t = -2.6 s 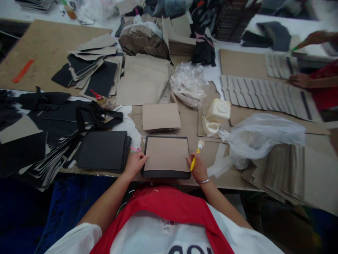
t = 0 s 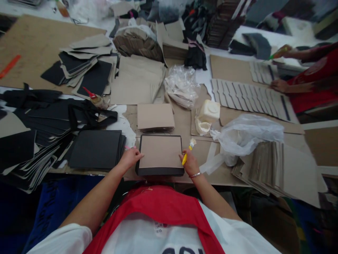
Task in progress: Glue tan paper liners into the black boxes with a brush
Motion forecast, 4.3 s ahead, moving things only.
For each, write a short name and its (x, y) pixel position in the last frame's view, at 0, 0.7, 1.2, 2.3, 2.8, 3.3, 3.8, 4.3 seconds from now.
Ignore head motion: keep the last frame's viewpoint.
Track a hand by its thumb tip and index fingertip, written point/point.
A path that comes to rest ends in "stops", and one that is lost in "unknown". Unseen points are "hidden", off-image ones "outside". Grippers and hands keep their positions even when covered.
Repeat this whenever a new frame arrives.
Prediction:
yellow-handled glue brush: (186, 155) (187, 154) (186, 154) (171, 140) (179, 141) (188, 140) (189, 145) (222, 173)
left hand: (144, 155)/(138, 160) (143, 155)/(139, 159) (143, 155)/(138, 158) (167, 166)/(169, 156) stops
right hand: (180, 156)/(182, 153) (180, 155)/(183, 153) (179, 155)/(182, 152) (166, 137)/(167, 139) (172, 137)/(171, 138) (181, 139)/(180, 138) (180, 145)/(179, 144) (215, 172)/(214, 166)

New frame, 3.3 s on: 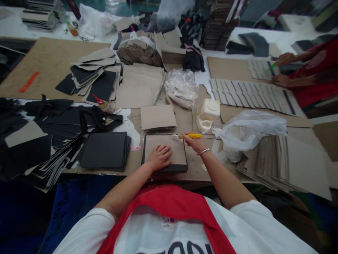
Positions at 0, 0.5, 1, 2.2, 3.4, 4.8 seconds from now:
yellow-handled glue brush: (190, 136) (191, 141) (226, 167) (202, 151) (183, 134) (209, 152)
white paper strip: hidden hidden (218, 166) (181, 165) (162, 138) (164, 139)
right hand: (182, 135)/(182, 135) (183, 141)/(181, 141) (218, 166)/(217, 161) (193, 151)/(197, 148) (177, 136)/(178, 134) (206, 153)/(202, 150)

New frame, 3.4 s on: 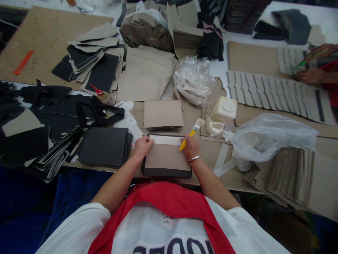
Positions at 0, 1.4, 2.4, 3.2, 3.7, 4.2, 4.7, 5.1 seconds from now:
yellow-handled glue brush: (190, 137) (217, 161) (228, 126) (226, 124) stops
tan paper liner: (167, 155) (167, 155) (167, 155) (168, 155) (166, 165) hidden hidden hidden
thick stack of black box panels: (167, 157) (167, 157) (167, 157) (169, 159) (166, 168) (161, 165) (163, 165) (163, 164)
white paper strip: (166, 140) (168, 142) (168, 142) (169, 140) (167, 150) hidden hidden hidden
white paper strip: hidden (200, 149) (212, 164) stops
left hand: (153, 140)/(151, 144) (168, 163)/(170, 154) (186, 160)/(188, 148) (154, 151)/(146, 146) (151, 152)/(151, 153) (144, 175)/(138, 146) (164, 187)/(165, 148) (171, 180)/(177, 150)
right hand: (182, 139)/(183, 136) (213, 161)/(209, 157) (222, 128)/(224, 129) (184, 152)/(183, 153) (180, 160)/(180, 157) (177, 180)/(185, 155) (176, 176)/(184, 153) (182, 185)/(200, 158)

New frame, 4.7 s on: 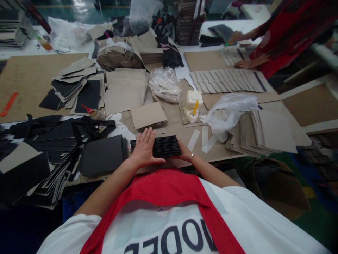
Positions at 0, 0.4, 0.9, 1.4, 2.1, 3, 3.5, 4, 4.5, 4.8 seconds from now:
left hand: (161, 162)/(154, 132) (166, 158)/(164, 134) (168, 155)/(164, 134) stops
right hand: (171, 158)/(172, 138) (175, 158)/(182, 135) (180, 141)/(179, 132) (181, 157)/(182, 154) (181, 158)/(182, 152) (180, 157)/(182, 149) (179, 154)/(182, 147) (179, 151)/(180, 146) (177, 150)/(178, 146) (177, 149)/(178, 143)

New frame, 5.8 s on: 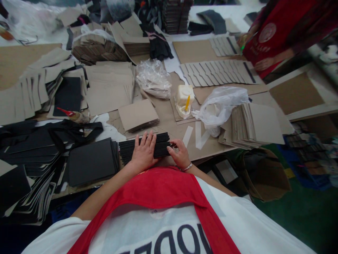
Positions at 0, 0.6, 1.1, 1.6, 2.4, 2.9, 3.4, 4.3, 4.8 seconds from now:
thick stack of black box panels: (145, 147) (145, 148) (146, 148) (146, 148) (147, 148) (148, 148) (146, 150) (151, 149) (152, 149)
right hand: (168, 147)/(169, 143) (168, 148)/(169, 144) (168, 145)/(170, 136) (167, 141)/(169, 134) (165, 141)/(167, 135) (163, 158)/(158, 136) (163, 157)/(158, 136) (168, 156)/(164, 133) (163, 138)/(163, 137)

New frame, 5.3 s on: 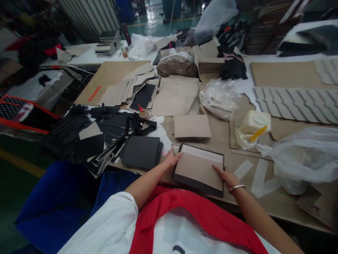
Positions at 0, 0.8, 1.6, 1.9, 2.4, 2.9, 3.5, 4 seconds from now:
left hand: (177, 152)/(172, 146) (148, 148)/(149, 140) (140, 147)/(141, 147) (140, 146)/(142, 146) (139, 145)/(141, 146) (135, 145)/(137, 146) (137, 149)/(140, 146) (140, 146)/(142, 144)
right hand: (215, 165)/(215, 166) (152, 158)/(155, 152) (152, 143)/(158, 139) (153, 143)/(156, 139) (153, 142)/(156, 139) (146, 144)/(146, 143) (157, 138)/(158, 137) (159, 143)/(159, 142)

